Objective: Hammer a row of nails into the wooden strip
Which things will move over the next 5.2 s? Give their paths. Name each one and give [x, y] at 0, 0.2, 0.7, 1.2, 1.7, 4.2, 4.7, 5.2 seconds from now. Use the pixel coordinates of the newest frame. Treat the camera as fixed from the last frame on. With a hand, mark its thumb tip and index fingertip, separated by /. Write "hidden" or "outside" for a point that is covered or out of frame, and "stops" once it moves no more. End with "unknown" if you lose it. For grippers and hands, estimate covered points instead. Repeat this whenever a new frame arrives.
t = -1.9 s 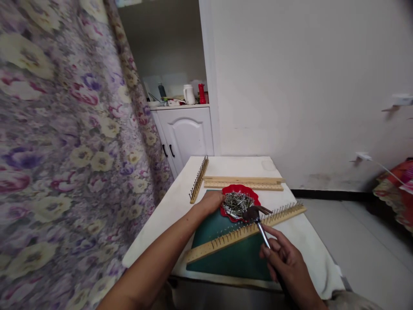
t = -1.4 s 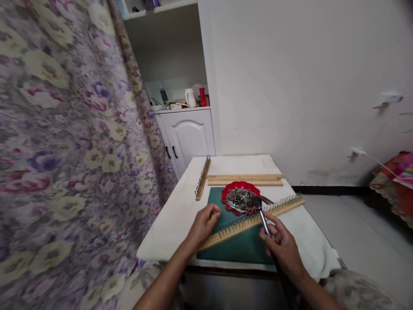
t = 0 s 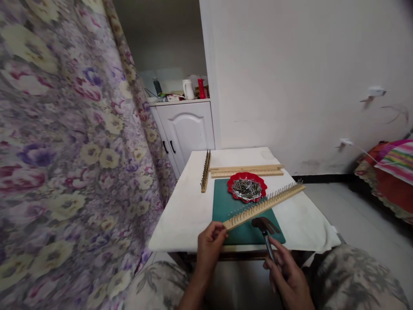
claw hammer: [269, 248] [268, 249] [271, 248] [266, 244] [238, 227] hidden hidden [283, 233]
left hand: [226, 230]/[226, 231] [222, 220]/[223, 223] [225, 220]/[227, 223] [226, 221]/[227, 223] [225, 222]/[227, 225] [238, 191]/[236, 191] [235, 189]/[236, 191] [237, 205]/[238, 205]
right hand: [268, 261]/[269, 240] [268, 259]/[268, 240] [271, 258]/[271, 240] [268, 252]/[265, 236] [239, 232]/[233, 219] unknown

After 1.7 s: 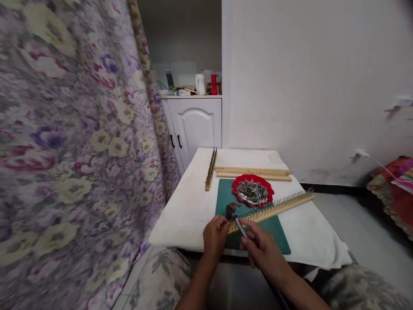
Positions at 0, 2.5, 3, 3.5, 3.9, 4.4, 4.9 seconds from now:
claw hammer: [243, 232] hidden hidden [291, 244] [278, 239] [275, 251] [274, 257]
steel nail: hidden hidden hidden [244, 209] [260, 247] [259, 262] [230, 225]
left hand: [228, 224]/[229, 227] [244, 193]/[241, 193] [241, 191]/[241, 193] [243, 208]/[244, 208] [255, 244]/[257, 246] [255, 260]/[254, 260] [229, 226]/[231, 230]

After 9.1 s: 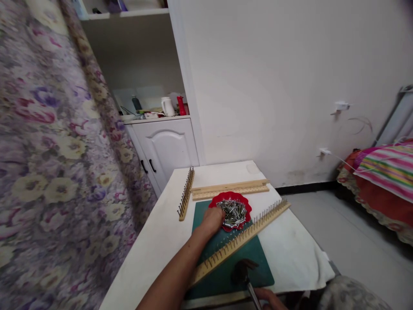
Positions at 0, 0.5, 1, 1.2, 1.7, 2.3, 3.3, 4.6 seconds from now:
claw hammer: hidden hidden hidden [261, 285] [259, 296] [253, 303] [254, 307] [211, 291]
steel nail: hidden hidden [216, 256] [238, 291] [244, 308] outside [200, 270] [200, 271]
left hand: [222, 219]/[222, 222] [214, 218]/[218, 220] [215, 251]/[213, 250] [230, 281]/[227, 278] outside/[237, 301] [237, 308]/[235, 308] [199, 268]/[202, 272] [199, 272]/[200, 280]

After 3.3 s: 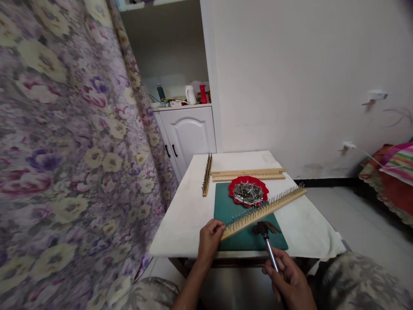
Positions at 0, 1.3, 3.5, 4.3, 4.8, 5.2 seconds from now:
claw hammer: [271, 253] [237, 238] hidden hidden [270, 257] [270, 258]
steel nail: hidden hidden hidden [238, 187] [212, 209] [214, 233]
left hand: [223, 227]/[225, 230] [223, 229]/[224, 235] [238, 190]/[239, 192] [236, 190]/[238, 191] [212, 210]/[213, 210] [212, 235]/[214, 238]
right hand: [267, 263]/[266, 252] [235, 246]/[231, 236] unknown

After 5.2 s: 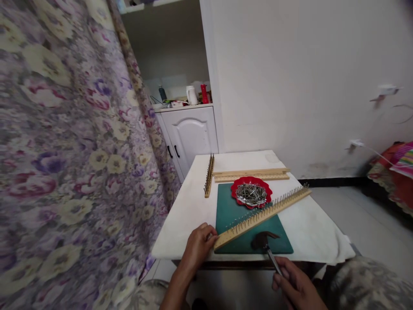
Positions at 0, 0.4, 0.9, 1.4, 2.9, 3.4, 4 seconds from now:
claw hammer: [274, 263] [275, 258] [278, 260] [276, 262] [262, 255] [243, 245] [242, 248]
steel nail: [217, 236] [261, 269] [269, 269] [267, 269] [229, 235] stops
left hand: [215, 238]/[217, 241] [256, 272]/[258, 273] [270, 274]/[267, 272] [266, 268]/[265, 270] [228, 234]/[231, 238] stops
right hand: [273, 272]/[269, 265] [269, 270]/[270, 259] [271, 272]/[272, 259] [270, 271]/[271, 260] [260, 266]/[256, 259] [244, 256]/[237, 246] [244, 257]/[236, 246]

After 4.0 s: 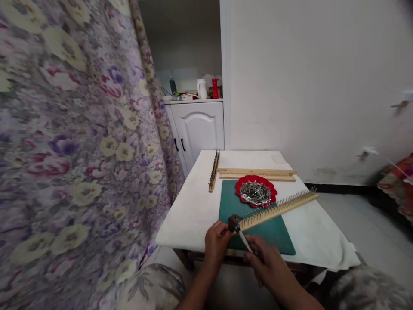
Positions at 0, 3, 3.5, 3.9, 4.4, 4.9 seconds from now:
claw hammer: [245, 242] hidden [274, 258] [275, 261] [274, 261] [271, 259]
steel nail: hidden hidden [220, 205] [222, 226] [225, 226] [226, 227]
left hand: [230, 229]/[232, 234] [263, 182]/[261, 184] [219, 202]/[218, 204] [224, 224]/[224, 226] [225, 225]/[226, 228] [224, 227]/[227, 229]

